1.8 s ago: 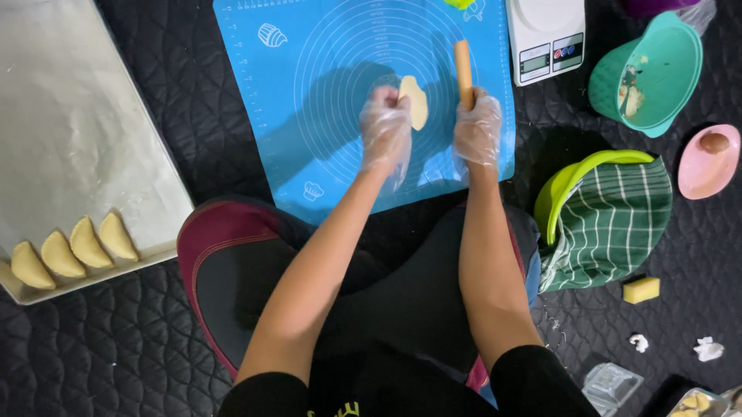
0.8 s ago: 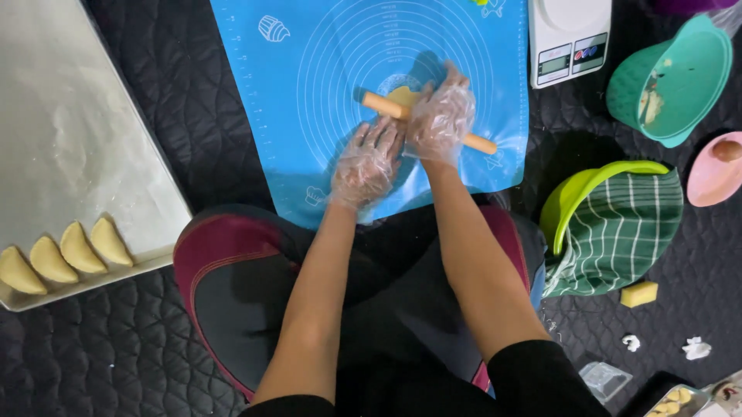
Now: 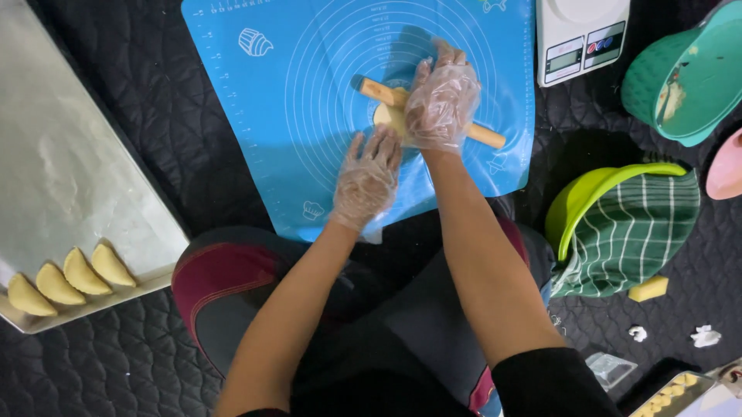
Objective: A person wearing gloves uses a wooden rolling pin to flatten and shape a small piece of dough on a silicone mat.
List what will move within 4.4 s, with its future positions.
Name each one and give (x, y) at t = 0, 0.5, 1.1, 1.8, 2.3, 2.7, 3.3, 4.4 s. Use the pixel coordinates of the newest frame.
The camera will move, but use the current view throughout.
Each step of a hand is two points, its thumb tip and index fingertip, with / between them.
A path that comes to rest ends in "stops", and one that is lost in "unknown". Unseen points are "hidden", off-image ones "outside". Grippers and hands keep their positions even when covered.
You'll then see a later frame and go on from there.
wooden rolling pin: (432, 114) (434, 104) (434, 93) (438, 93) (523, 114) (545, 122) (463, 123) (411, 138)
small flat piece of dough: (395, 115) (398, 115) (399, 115) (407, 116) (410, 113) (421, 125) (383, 139) (376, 129)
left hand: (394, 167)/(402, 136) (397, 158)/(404, 142) (384, 165)/(393, 145) (385, 108)/(381, 121) (393, 110)/(389, 106) (422, 108)/(423, 112) (398, 186)/(392, 159) (387, 186)/(386, 154)
right hand: (428, 60)/(437, 39) (431, 46)/(436, 31) (421, 26)/(428, 10) (430, 90)/(430, 77) (512, 119)/(507, 110) (541, 126)/(537, 108) (457, 131)/(462, 110) (399, 137)/(406, 128)

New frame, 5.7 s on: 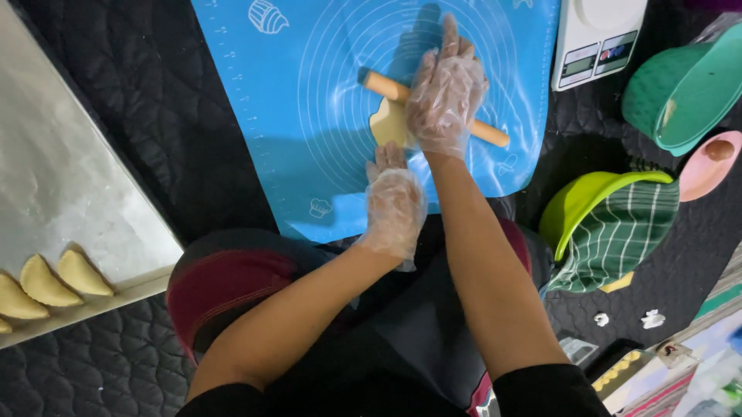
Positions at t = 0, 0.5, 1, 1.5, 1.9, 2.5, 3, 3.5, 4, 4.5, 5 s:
wooden rolling pin: (436, 109) (440, 98) (443, 94) (440, 150) (441, 133) (455, 100) (456, 99) (443, 150) (453, 127) (454, 116) (458, 108)
left hand: (406, 184)/(398, 149) (404, 189)/(394, 154) (397, 181)/(404, 139) (407, 207)/(406, 153) (413, 191)/(408, 156) (408, 194)/(403, 157) (407, 199)/(404, 167) (406, 185)/(401, 155) (399, 186)/(400, 152) (400, 186)/(398, 154) (403, 190)/(398, 160)
right hand: (432, 51)/(453, 13) (435, 37)/outside (428, 56)/(430, 47) (421, 140)/(427, 129) (432, 80)/(455, 46) (440, 36)/outside (418, 75)/(423, 63) (413, 137)/(417, 132) (430, 79)/(446, 34) (430, 66)/(444, 25) (433, 64)/(448, 26)

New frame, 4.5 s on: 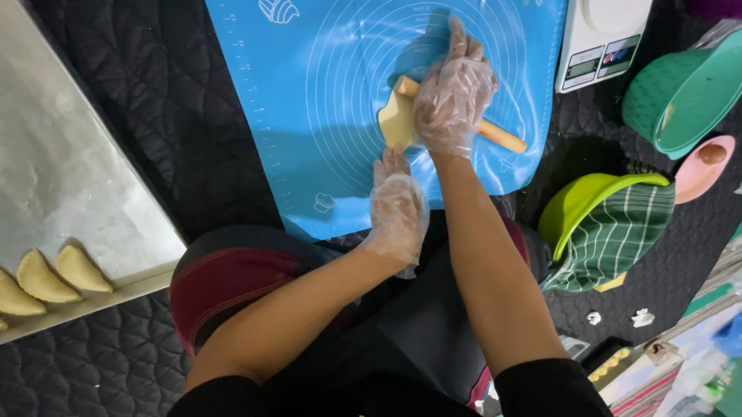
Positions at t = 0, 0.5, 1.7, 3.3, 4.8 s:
wooden rolling pin: (460, 115) (464, 106) (458, 132) (482, 116) (603, 152)
small flat piece of dough: (402, 119) (402, 118) (406, 110) (414, 110) (432, 129)
left hand: (405, 183)/(403, 151) (406, 188)/(402, 157) (414, 188)/(410, 145) (399, 114)/(389, 124) (427, 177)/(414, 162)
right hand: (437, 64)/(452, 22) (440, 61)/(456, 24) (415, 84)/(447, 51) (474, 102)/(483, 84) (616, 146)/(607, 129)

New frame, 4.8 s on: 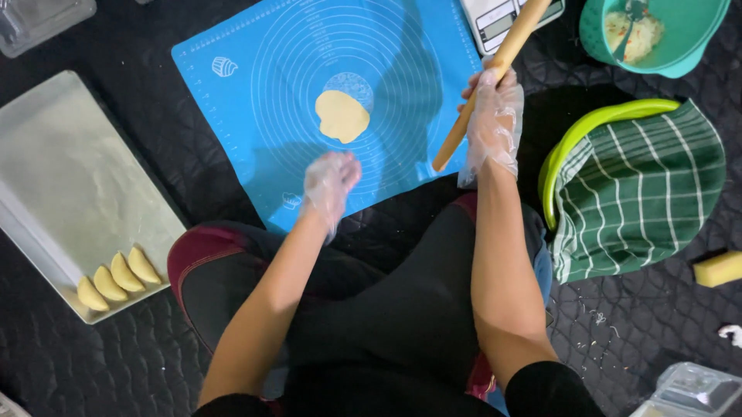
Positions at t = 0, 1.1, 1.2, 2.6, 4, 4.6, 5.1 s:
wooden rolling pin: (487, 83) (350, 128) (343, 122) (349, 99) (359, 89) (397, 78) (380, 71)
small flat piece of dough: (342, 116) (333, 109) (335, 110) (330, 106) (338, 106) (331, 99) (329, 92)
left hand: (347, 155)/(344, 149) (360, 164)/(350, 134) (359, 165)/(353, 134) (355, 162)/(348, 133) (358, 169)/(350, 137) (349, 163)/(344, 134) (316, 80)/(319, 85)
right hand: (491, 73)/(480, 62) (332, 81)/(348, 60) (325, 74)/(342, 50) (333, 52)/(344, 27) (342, 30)/(346, 12) (378, 17)/outside (364, 71)/(369, 48)

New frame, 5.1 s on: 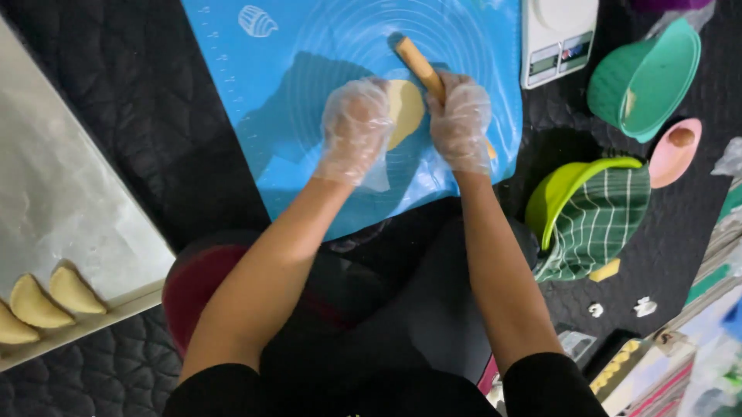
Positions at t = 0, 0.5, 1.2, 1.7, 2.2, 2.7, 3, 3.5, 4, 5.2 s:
wooden rolling pin: (446, 98) (536, 130) (562, 141) (506, 123) (414, 125) (421, 106) (425, 96) (430, 92) (434, 82) (486, 83)
small flat piece of dough: (400, 114) (392, 118) (440, 136) (403, 106) (388, 97) (385, 94) (386, 93) (388, 94) (388, 88) (397, 91)
left hand: (375, 91)/(376, 96) (378, 95)/(370, 100) (428, 124)/(424, 114) (393, 137)/(390, 111) (384, 151)/(377, 120) (375, 150)/(382, 111) (366, 150)/(382, 114) (374, 147)/(383, 115) (374, 148)/(385, 112) (375, 121)/(376, 121)
right hand: (429, 94)/(439, 70) (532, 129)/(540, 107) (577, 126)/(582, 108) (498, 122)/(503, 106) (396, 110)/(404, 98) (426, 55)/(455, 30) (432, 46)/(456, 13) (437, 37)/(464, 1) (441, 30)/outside (484, 85)/(494, 69)

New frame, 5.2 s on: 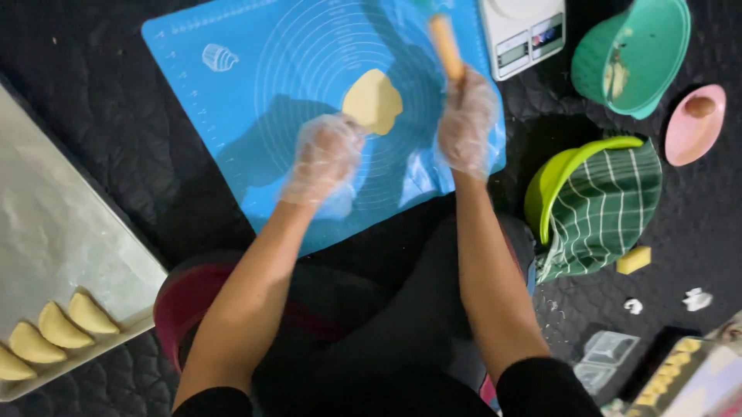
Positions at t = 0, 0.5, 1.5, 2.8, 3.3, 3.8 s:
wooden rolling pin: (458, 81) (506, 119) (497, 110) (395, 103) (401, 96) (408, 91)
small flat piece of dough: (372, 102) (370, 107) (365, 117) (354, 105) stops
left hand: (355, 133)/(358, 132) (359, 86)/(353, 75) (340, 150)/(339, 140) (351, 164)/(360, 122) (350, 164)/(360, 122) (361, 164)/(360, 128)
right hand: (455, 84)/(464, 67) (521, 109)/(510, 96) (507, 98)/(499, 85) (389, 57)/(403, 24) (399, 58)/(407, 27) (407, 55)/(407, 33)

